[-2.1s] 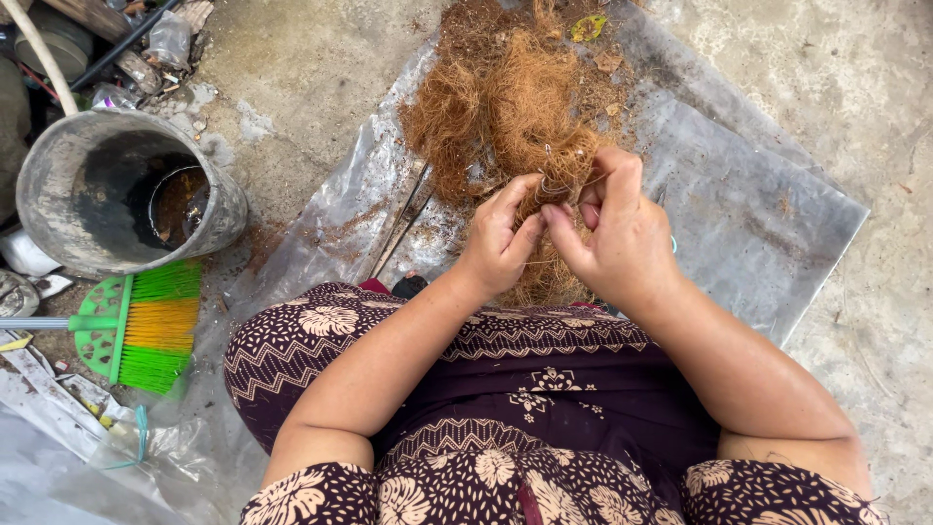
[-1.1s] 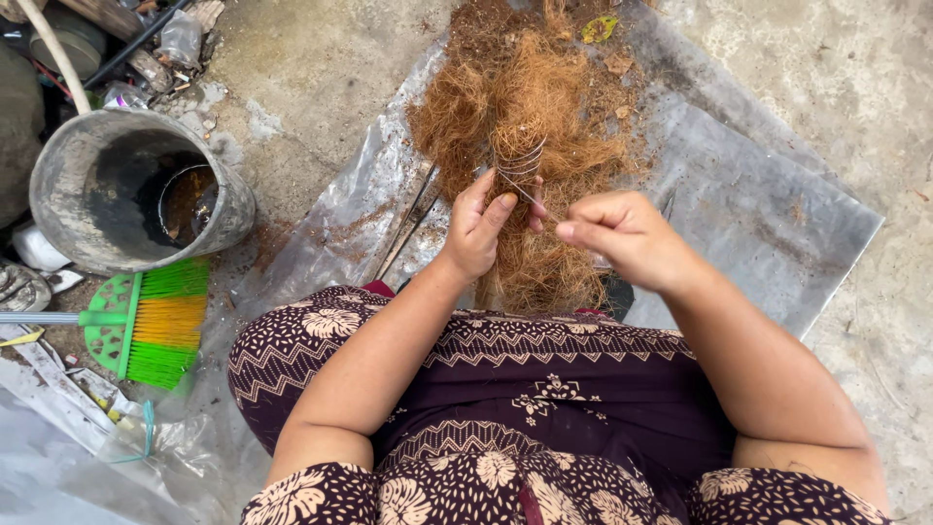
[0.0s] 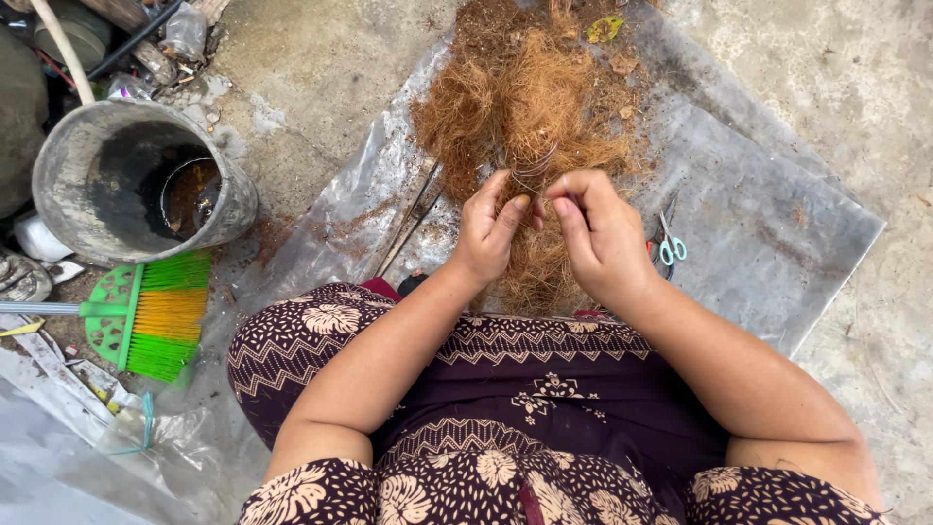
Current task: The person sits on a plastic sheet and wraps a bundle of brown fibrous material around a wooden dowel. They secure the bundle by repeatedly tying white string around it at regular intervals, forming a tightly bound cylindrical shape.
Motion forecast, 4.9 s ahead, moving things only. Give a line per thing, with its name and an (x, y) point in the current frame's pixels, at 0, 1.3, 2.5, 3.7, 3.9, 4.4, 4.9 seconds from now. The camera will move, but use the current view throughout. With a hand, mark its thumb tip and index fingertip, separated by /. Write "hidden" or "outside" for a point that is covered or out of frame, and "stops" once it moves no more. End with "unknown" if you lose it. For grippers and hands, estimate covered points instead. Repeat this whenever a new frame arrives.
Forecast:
fiber-wrapped wooden dowel: (525, 187) (520, 202) (544, 196) (535, 230) (537, 240) (538, 200) (518, 185)
white string: (531, 172) (531, 184) (557, 188) (537, 211) (539, 219) (550, 177) (525, 171)
left hand: (524, 199)/(534, 187) (507, 208)/(540, 198) (540, 230)/(543, 200) (521, 225)/(551, 267) (530, 227)/(558, 249) (533, 213)/(544, 201) (516, 206)/(522, 187)
right hand: (561, 203)/(561, 196) (551, 210)/(563, 224) (543, 203)/(553, 183) (550, 226)/(527, 196) (551, 234)/(534, 205) (543, 204)/(566, 193) (551, 222)/(576, 236)

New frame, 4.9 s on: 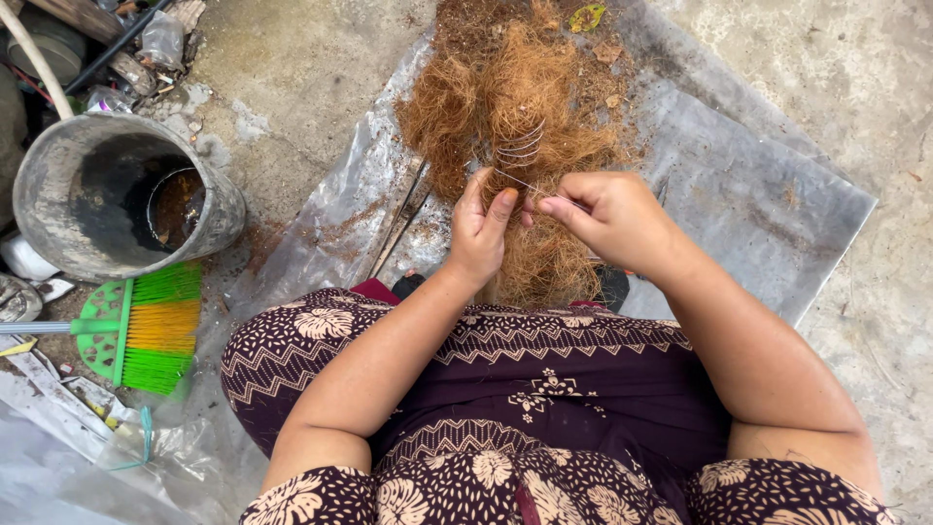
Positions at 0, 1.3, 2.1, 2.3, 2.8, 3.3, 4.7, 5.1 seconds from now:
fiber-wrapped wooden dowel: (513, 172) (530, 175) (537, 216) (534, 209) (532, 172) (519, 173) (518, 173) (539, 206)
white string: (519, 157) (544, 158) (537, 198) (535, 190) (544, 149) (525, 150) (521, 145) (544, 176)
left hand: (512, 194)/(516, 175) (529, 205)/(537, 191) (519, 227)/(555, 255) (517, 220)/(552, 257) (509, 212)/(538, 187) (490, 191)/(524, 190) (495, 185)/(531, 191) (517, 202)/(554, 217)
right hand: (548, 208)/(574, 221) (547, 190)/(555, 159) (563, 212)/(555, 195) (551, 215)/(544, 216) (533, 188)/(546, 168) (551, 193)/(592, 213) (543, 189)/(570, 203) (541, 238)/(529, 207)

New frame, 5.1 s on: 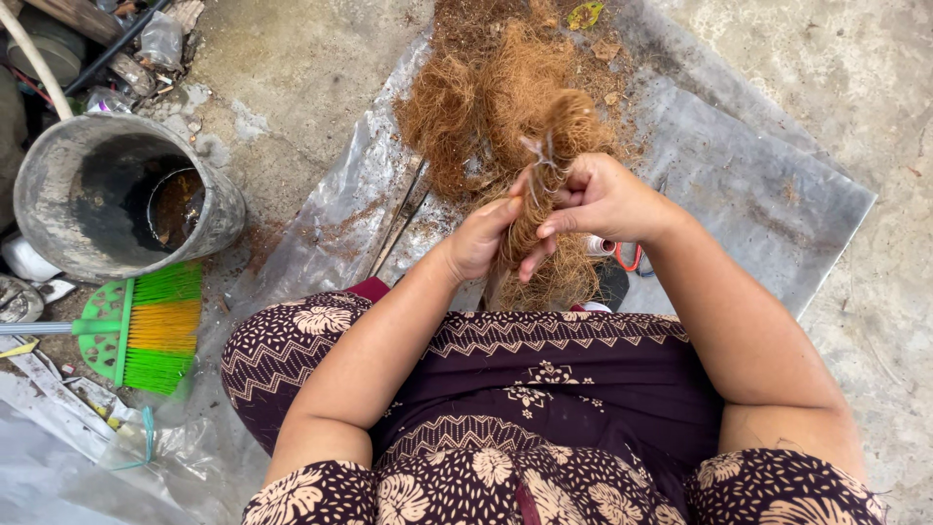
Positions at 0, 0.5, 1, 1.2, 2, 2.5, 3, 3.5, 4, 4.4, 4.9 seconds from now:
fiber-wrapped wooden dowel: (536, 201) (520, 156) (525, 163) (527, 182) (513, 157) (516, 191) (532, 163) (516, 164) (526, 179) (533, 177) (537, 154)
white string: (541, 172) (529, 130) (532, 137) (535, 157) (515, 131) (511, 159) (542, 131) (521, 133) (533, 150) (542, 149) (547, 125)
left hand: (514, 197)/(552, 212) (503, 192)/(524, 178) (499, 191)/(528, 191) (498, 199)/(535, 226) (499, 188)/(524, 184) (494, 203)/(527, 234) (491, 215)/(539, 205) (501, 192)/(529, 202) (490, 203)/(538, 251) (499, 191)/(548, 213) (518, 200)/(533, 191)
right hand: (539, 233)/(527, 203) (541, 192)/(564, 189) (546, 189)/(577, 206) (538, 219)/(536, 188) (537, 194)/(573, 203) (535, 226)/(541, 194) (521, 198)/(543, 176) (534, 211)/(560, 217) (536, 225)/(585, 200) (534, 230)/(532, 194) (528, 203)/(562, 193)

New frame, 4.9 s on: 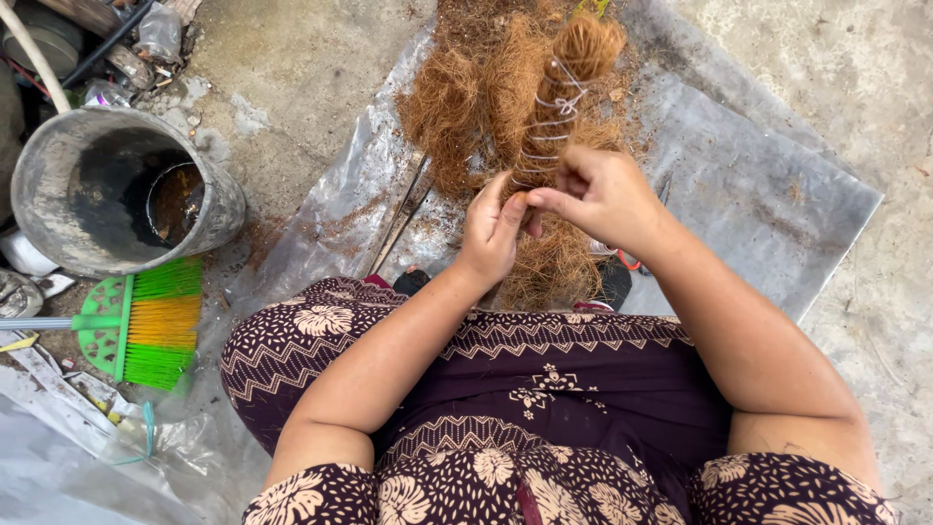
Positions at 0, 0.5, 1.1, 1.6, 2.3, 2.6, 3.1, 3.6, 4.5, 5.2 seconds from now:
fiber-wrapped wooden dowel: (542, 149) (540, 152) (569, 143) (536, 139) (546, 150) (563, 170) (531, 139) (529, 155) (537, 128) (553, 164)
white string: (553, 120) (546, 123) (581, 110) (545, 107) (558, 118) (582, 136) (540, 110) (533, 126) (548, 94) (566, 133)
left hand: (522, 196)/(537, 187) (511, 184)/(539, 190) (529, 200)/(562, 204) (507, 185)/(541, 192) (505, 189)/(547, 213) (529, 188)/(569, 206) (502, 189)/(533, 180) (498, 182)/(537, 223) (506, 176)/(534, 189) (480, 137)/(511, 134)
right hand: (532, 200)/(567, 189) (542, 193)/(575, 195) (536, 192)/(562, 174) (546, 197)/(570, 208) (538, 219)/(539, 172) (532, 230)/(540, 192) (546, 195)/(588, 203) (537, 209)/(580, 192) (529, 187)/(573, 183) (541, 200)/(579, 209)

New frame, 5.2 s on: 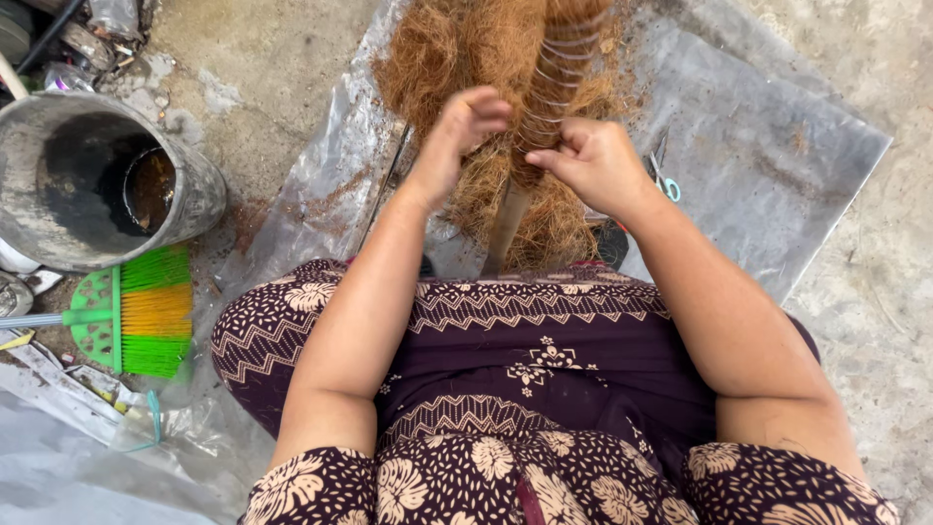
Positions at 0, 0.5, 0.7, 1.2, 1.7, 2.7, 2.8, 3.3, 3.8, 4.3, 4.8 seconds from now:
fiber-wrapped wooden dowel: (542, 120) (643, 145) (645, 150) (645, 160) (614, 135) (633, 138) (635, 141) (643, 153) stops
white string: (554, 85) (659, 130) (663, 130) (660, 147) (626, 116) (648, 119) (652, 121) (659, 138) stops
loose clump of brown fiber: (420, 58) (420, 58) (420, 58) (438, 41) (447, 61) (503, 48) (499, 55) (493, 86) (508, 110) (503, 116) (525, 112)
left hand: (463, 93)/(496, 90) (471, 141)/(462, 135) (457, 113)/(433, 87) (441, 87)/(427, 75) (451, 57)/(420, 39) (467, 91)/(474, 30) (478, 88)/(459, 53) (474, 112)/(456, 51) (477, 142)/(479, 124) (475, 127)/(447, 106) (507, 145)/(493, 102)
right hand: (532, 159)/(572, 166) (599, 192)/(642, 217) (602, 195)/(647, 219) (603, 202)/(647, 224) (575, 187)/(620, 203) (592, 187)/(640, 206) (594, 191)/(642, 210) (599, 202)/(646, 219) stops

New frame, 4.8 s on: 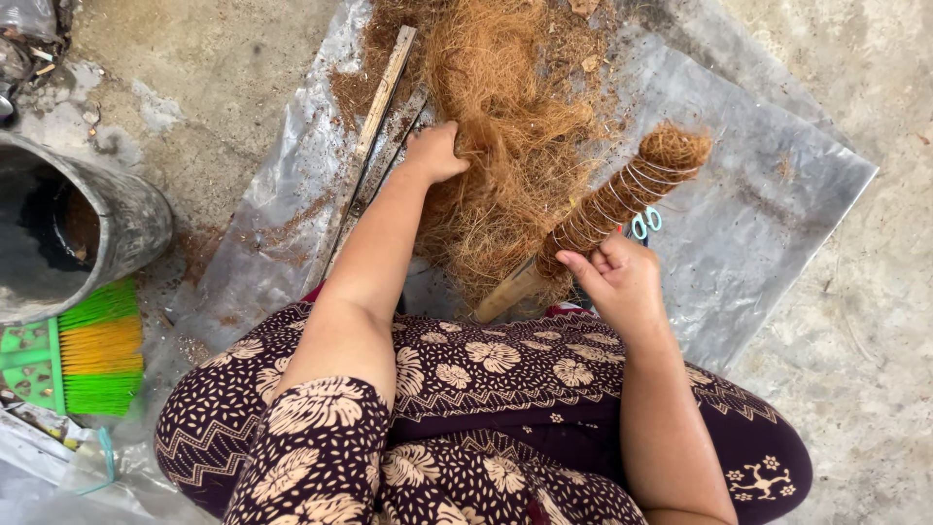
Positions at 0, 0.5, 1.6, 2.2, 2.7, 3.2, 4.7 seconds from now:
fiber-wrapped wooden dowel: (606, 207) (582, 192) (550, 190) (554, 168) (524, 191) (548, 189) (609, 167)
white string: (624, 193) (595, 174) (565, 168) (570, 139) (536, 168) (569, 164) (633, 140)
loose clump of brown fiber: (488, 150) (478, 83) (474, 138) (298, 65) (449, 134) (483, 169) (313, 104)
left hand: (474, 171)/(460, 121) (460, 60)/(441, 26) (453, 136)/(449, 115) (290, 66)/(253, 57) (433, 155)/(394, 113) (489, 210)/(498, 207) (292, 104)/(316, 88)
right hand: (562, 256)/(609, 276) (545, 245)/(589, 259) (521, 248)/(574, 244) (522, 221)/(551, 203) (500, 239)/(504, 215) (523, 233)/(535, 222) (566, 207)/(608, 231)

